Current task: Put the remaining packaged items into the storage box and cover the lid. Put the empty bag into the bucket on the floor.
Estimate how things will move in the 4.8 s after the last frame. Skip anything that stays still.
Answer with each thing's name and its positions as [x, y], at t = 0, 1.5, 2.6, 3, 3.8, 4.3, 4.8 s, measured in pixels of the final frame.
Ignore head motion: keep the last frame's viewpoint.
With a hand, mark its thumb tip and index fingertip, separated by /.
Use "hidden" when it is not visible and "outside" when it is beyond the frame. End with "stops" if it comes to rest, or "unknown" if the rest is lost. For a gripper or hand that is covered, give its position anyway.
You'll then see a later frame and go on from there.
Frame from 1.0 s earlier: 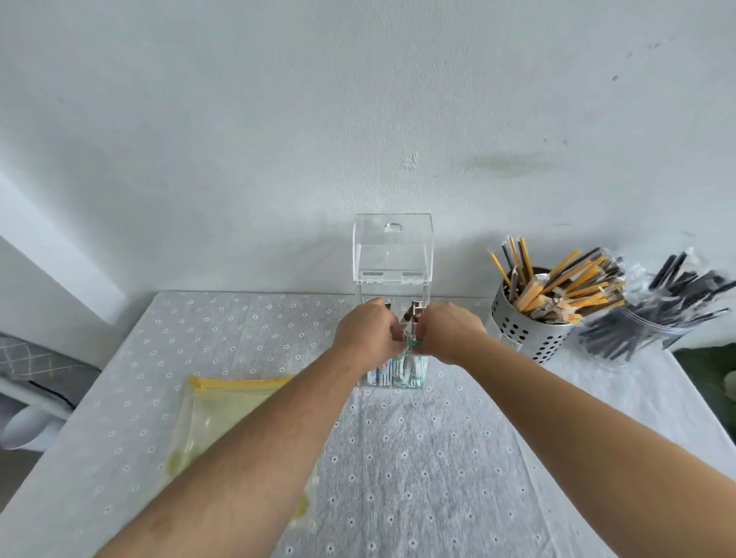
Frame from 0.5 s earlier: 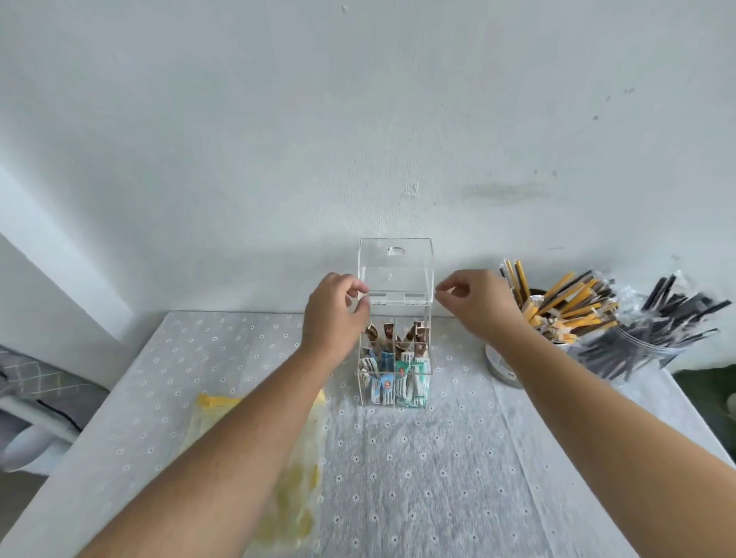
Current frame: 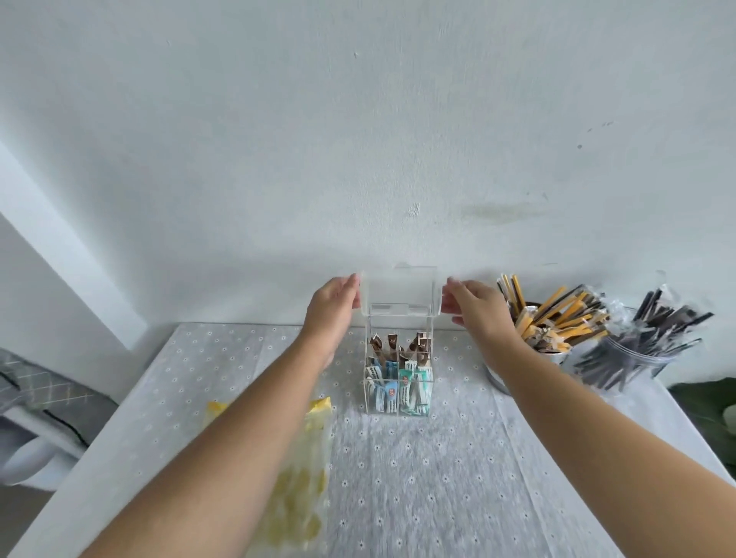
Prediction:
translucent zip bag with yellow seal and pattern: [276, 477] [276, 477] [276, 477] [185, 486] outside outside outside
left hand: [357, 276]/[366, 291] [385, 320]/[385, 298] [221, 479]/[216, 437] [208, 503]/[211, 445] outside/[447, 528] outside outside
right hand: [450, 280]/[440, 293] [419, 319]/[418, 304] [305, 469]/[330, 439] [289, 475]/[304, 455] outside outside outside

